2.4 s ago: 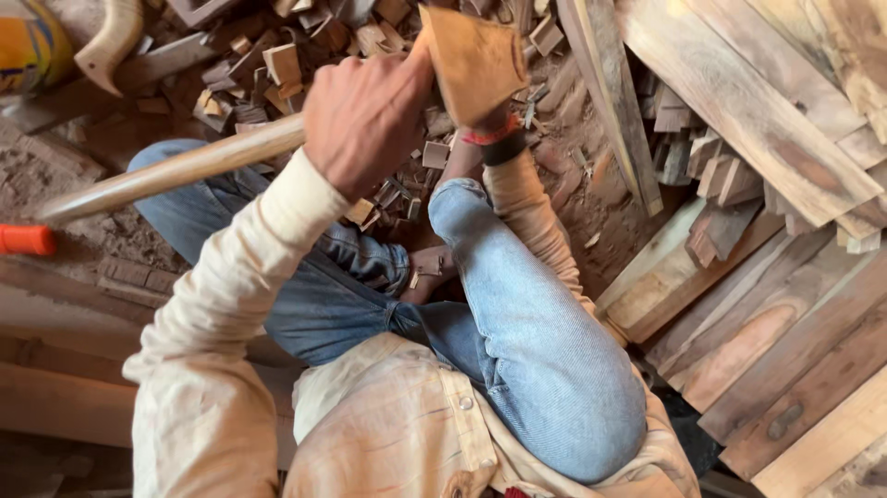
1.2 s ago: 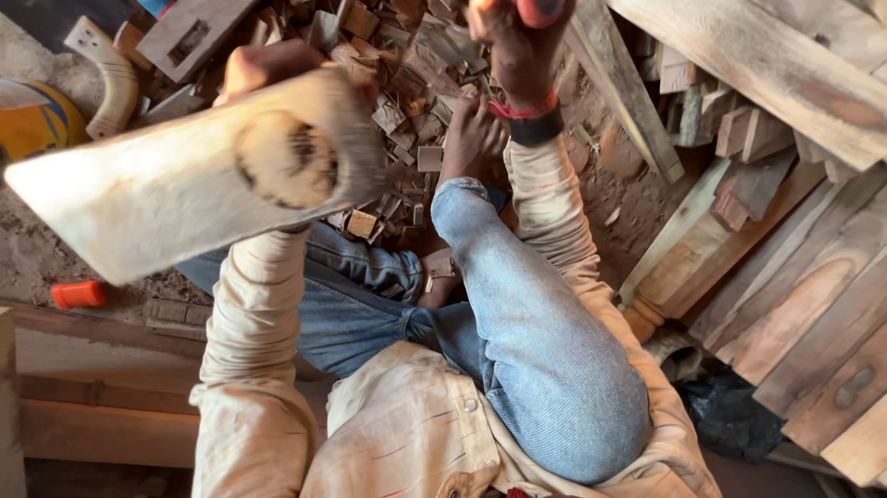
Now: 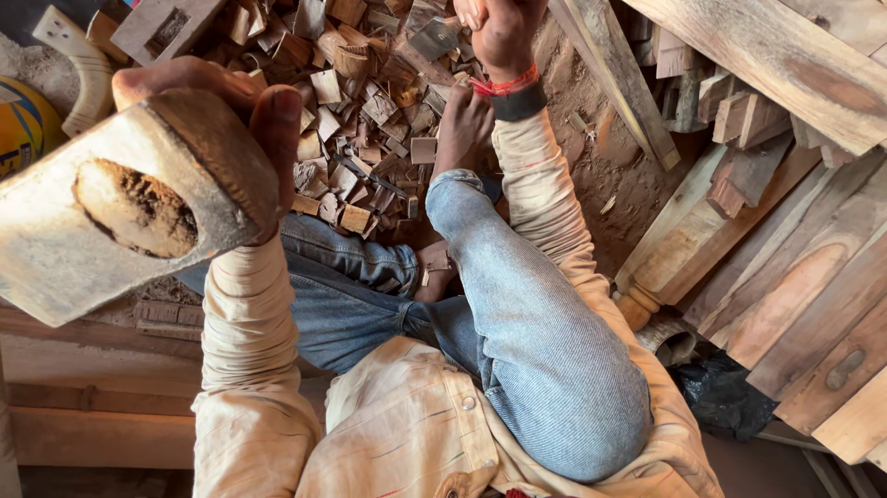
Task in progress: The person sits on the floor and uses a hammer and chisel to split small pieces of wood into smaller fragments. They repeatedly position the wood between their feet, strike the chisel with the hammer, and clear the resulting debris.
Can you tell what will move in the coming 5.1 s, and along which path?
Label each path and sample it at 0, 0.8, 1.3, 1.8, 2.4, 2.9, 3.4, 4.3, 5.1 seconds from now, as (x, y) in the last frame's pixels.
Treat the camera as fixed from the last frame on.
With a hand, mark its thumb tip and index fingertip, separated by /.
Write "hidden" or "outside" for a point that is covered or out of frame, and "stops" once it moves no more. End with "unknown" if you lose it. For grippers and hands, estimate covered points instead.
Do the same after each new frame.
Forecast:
adze-style hammer with wooden handle: (132, 205) (143, 209) (159, 187) (367, 55) (370, 73) (349, 81) (253, 65) (179, 62) (182, 103)
chisel with red-orange handle: (443, 35) (476, 18) (470, 24) hidden hidden hidden hidden (438, 31) outside
left hand: (286, 101)/(172, 50) (111, 110)/(166, 129) (323, 102)/(257, 65) (403, 50)/(406, 15) (392, 57)/(397, 11) (384, 67)/outside (363, 106)/(357, 61) (301, 41)/(263, 3) (317, 65)/(318, 39)
right hand: outside/(488, 23) outside/(464, 21) outside/(465, 26) (436, 12)/outside (428, 34)/(425, 5) (403, 23)/outside unknown

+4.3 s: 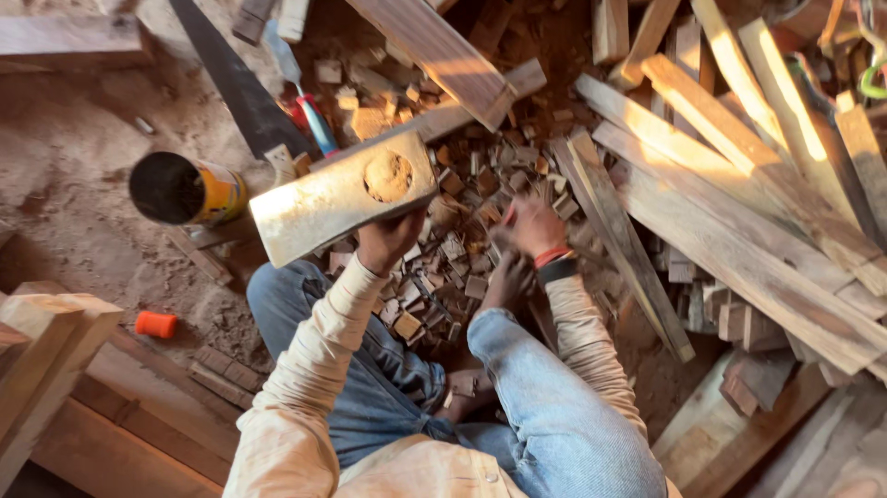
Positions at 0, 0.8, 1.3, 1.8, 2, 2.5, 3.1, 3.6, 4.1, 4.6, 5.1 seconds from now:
adze-style hammer with wooden handle: (349, 194) (360, 209) (403, 184) (482, 177) (462, 168) (383, 198) (424, 225) (526, 178) (419, 229) (398, 246) (394, 245)
chisel with red-orange handle: (507, 221) (545, 199) (502, 200) (579, 176) (610, 165) (565, 173) (553, 178) (548, 183) (543, 188) (540, 248) (543, 241)
short reddish-brown wood strip: (524, 284) (524, 284) (524, 284) (524, 284) (524, 284) (524, 284) (524, 284) (524, 284) (524, 284) (524, 284) (548, 293)
left hand: (425, 201)/(413, 176) (430, 216)/(441, 201) (455, 231)/(461, 206) (475, 211)/(456, 195) (480, 215)/(463, 197) (462, 209)/(447, 188) (482, 222)/(463, 190) (495, 205)/(503, 180) (408, 274)/(395, 256) (370, 282)/(359, 277) (383, 280)/(371, 279)
right hand: (495, 231)/(514, 223) (521, 186)/(536, 194) (481, 188)/(498, 191) (507, 186)/(532, 169) (601, 163)/(618, 162) (537, 156)/(548, 172) (533, 158)/(541, 174) (500, 195)/(517, 182) (536, 180)/(547, 181) (520, 219)/(551, 201) (528, 325)/(543, 296)

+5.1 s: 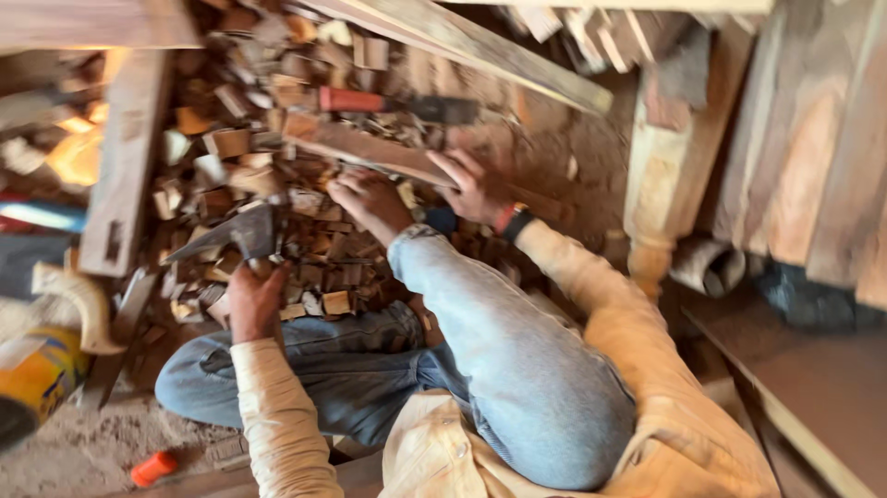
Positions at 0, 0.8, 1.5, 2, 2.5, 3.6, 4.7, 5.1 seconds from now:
adze-style hammer with wooden handle: (247, 242) (248, 274) (260, 297) stops
pale yellow wood strip: hidden hidden hidden hidden (191, 214) (336, 122) (359, 117) (285, 101)
left hand: (286, 264)/(277, 270) (239, 227)/(204, 239) unknown
right hand: (443, 186)/(432, 149) outside (569, 22)/outside (384, 74)/outside (215, 220)/(183, 169) (339, 74)/(326, 111) (372, 89)/(318, 100) (405, 136)/(390, 92)

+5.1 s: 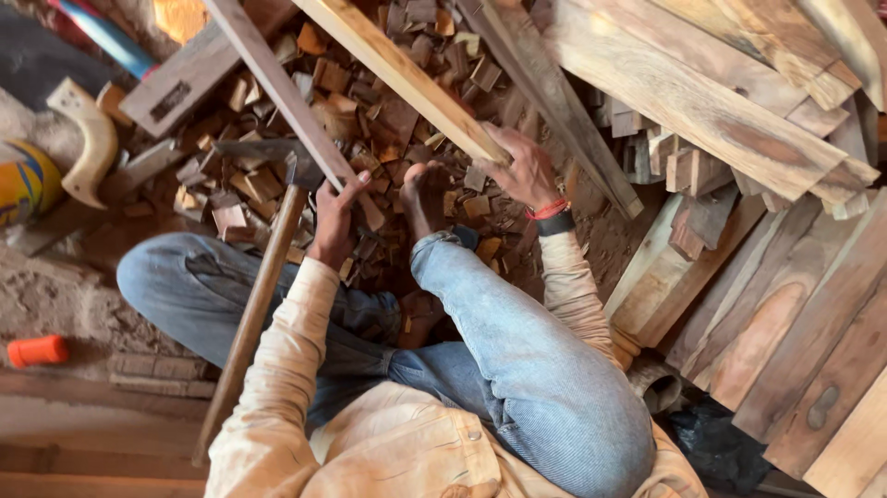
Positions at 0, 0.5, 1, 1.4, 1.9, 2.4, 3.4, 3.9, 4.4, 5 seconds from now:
adze-style hammer with wooden handle: (277, 242) (277, 242) (277, 242) (277, 242) (277, 242) (277, 242) (294, 204) (119, 136) (350, 106) (71, 291)
chisel with red-orange handle: (470, 120) (470, 120) (470, 120) (470, 120) (470, 120) (461, 100) (433, 82) (429, 75) (408, 122) (429, 104)
pale yellow wood strip: (399, 76) (455, 135) (569, 165) (572, 169) (541, 210) stops
long pinkish-brown wooden plank: (288, 104) (302, 107) (339, 147) (323, 133) (247, 94) (150, 111) stops
left hand: (362, 176)/(359, 174) (358, 184)/(357, 187) (338, 192)/(334, 192) (332, 197)/(335, 199) (295, 198)/(258, 173) (283, 229)/(266, 211) (317, 230)/(306, 213) (241, 223)/(194, 187) (312, 148)/(300, 108) (239, 193)/(187, 174)
right hand: (475, 159)/(481, 118) (507, 200)/(505, 177) (461, 184)/(456, 153) (473, 195)/(469, 170) (481, 175)/(481, 150) (460, 109)/(455, 85) (420, 65)/(432, 56) (381, 62)/(401, 66) (363, 89)/(393, 74) (384, 106)/(403, 105)

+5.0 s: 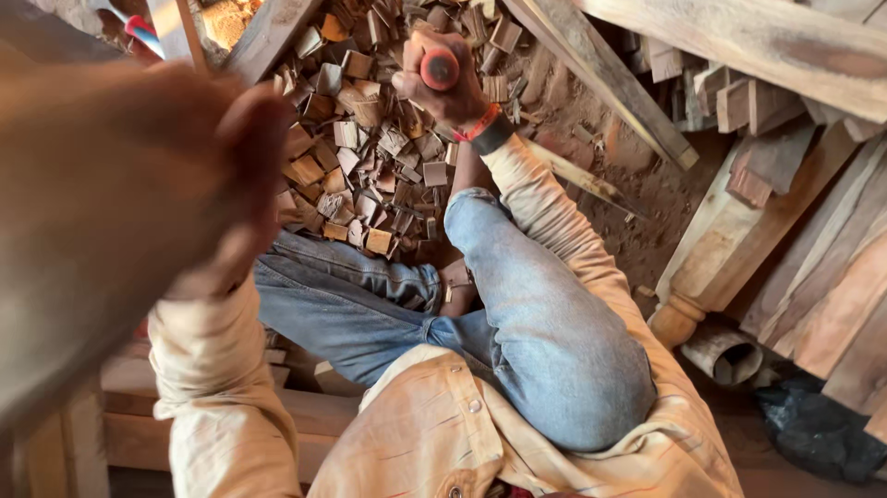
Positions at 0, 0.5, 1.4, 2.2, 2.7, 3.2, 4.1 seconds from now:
adze-style hammer with wooden handle: (97, 221) (249, 36) (184, 204) (173, 211) (165, 214) (189, 217) (337, 114)
chisel with red-orange handle: (438, 69) (477, 37) (499, 45) (476, 46) (466, 56) (457, 64) hidden
left hand: (255, 162)/(207, 146) (375, 129)/(358, 94) (332, 120)/(319, 122) (337, 120)/(310, 115) (342, 135)/(309, 140) (343, 139)/(303, 114) (374, 110)/(369, 64)
right hand: (400, 80)/(418, 76) (442, 52)/(452, 51) (497, 29)/(493, 36) (479, 11)/(489, 36) unknown

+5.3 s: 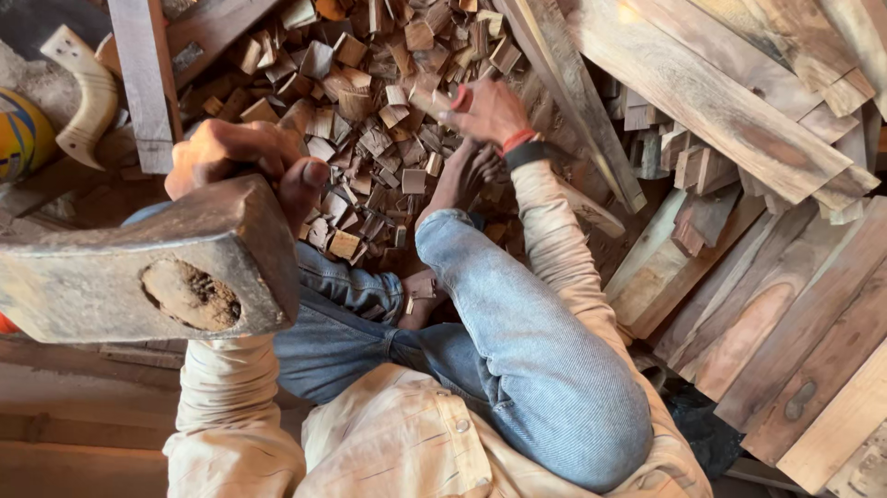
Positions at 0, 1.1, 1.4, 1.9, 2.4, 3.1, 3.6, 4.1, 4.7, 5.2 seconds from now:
adze-style hammer with wooden handle: (152, 263) (170, 285) (179, 281) (170, 287) (168, 273) (388, 95) (393, 104) (166, 196) (162, 239) (187, 241)
chisel with red-orange handle: (455, 102) (496, 77) (487, 79) hidden hidden hidden hidden (446, 52) (456, 97) (490, 69)
pale yellow wood strip: (520, 166) (514, 177) (514, 177) (514, 177) (514, 177) (514, 177) (514, 177) (514, 177) (499, 167) (488, 171)
left hand: (321, 144)/(286, 161) (309, 169)/(266, 166) (322, 165)/(278, 166) (307, 170)/(266, 169) (282, 169)/(243, 162) (394, 115)/(411, 48) (408, 106)/(414, 53) (347, 108)/(320, 100) (329, 139)/(289, 139) (346, 130)/(306, 136)
right hand: (445, 118)/(465, 113) (489, 61)/(498, 39) (493, 55)/(511, 38) unknown

